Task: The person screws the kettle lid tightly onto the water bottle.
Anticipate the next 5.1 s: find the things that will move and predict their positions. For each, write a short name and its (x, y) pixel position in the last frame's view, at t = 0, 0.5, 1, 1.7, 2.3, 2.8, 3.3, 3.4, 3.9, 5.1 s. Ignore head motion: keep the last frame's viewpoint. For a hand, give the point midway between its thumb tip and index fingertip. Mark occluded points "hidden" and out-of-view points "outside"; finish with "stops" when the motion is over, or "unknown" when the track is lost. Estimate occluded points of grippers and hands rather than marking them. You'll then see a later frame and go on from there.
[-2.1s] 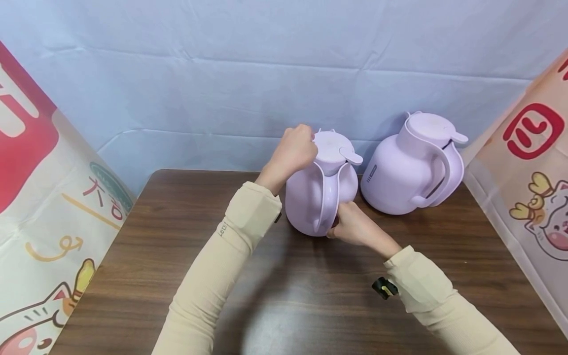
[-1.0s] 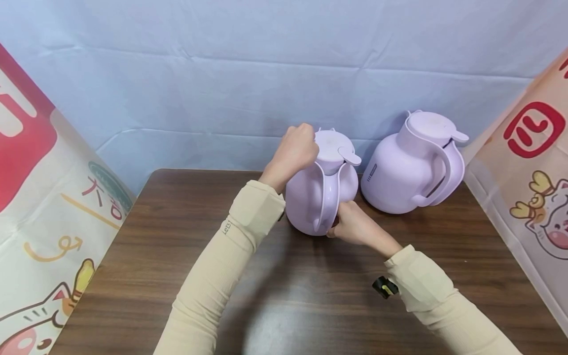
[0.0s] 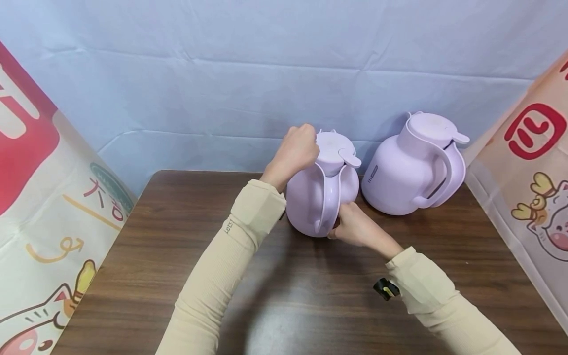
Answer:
left hand: (316, 147) (311, 147) (310, 149) (297, 167) (287, 212) (276, 238) (273, 251) (273, 251) (273, 252) (276, 254)
right hand: (334, 220) (335, 220) (336, 221) (336, 223) (337, 227) (338, 229) (339, 231) (338, 231) (333, 228) (335, 224)

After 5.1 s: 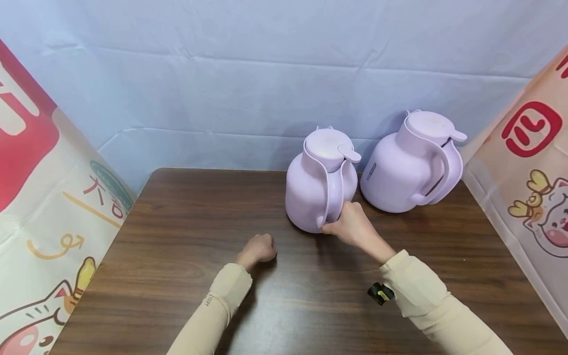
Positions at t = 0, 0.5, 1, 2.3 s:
right hand: (333, 221) (338, 216) (341, 209) unknown

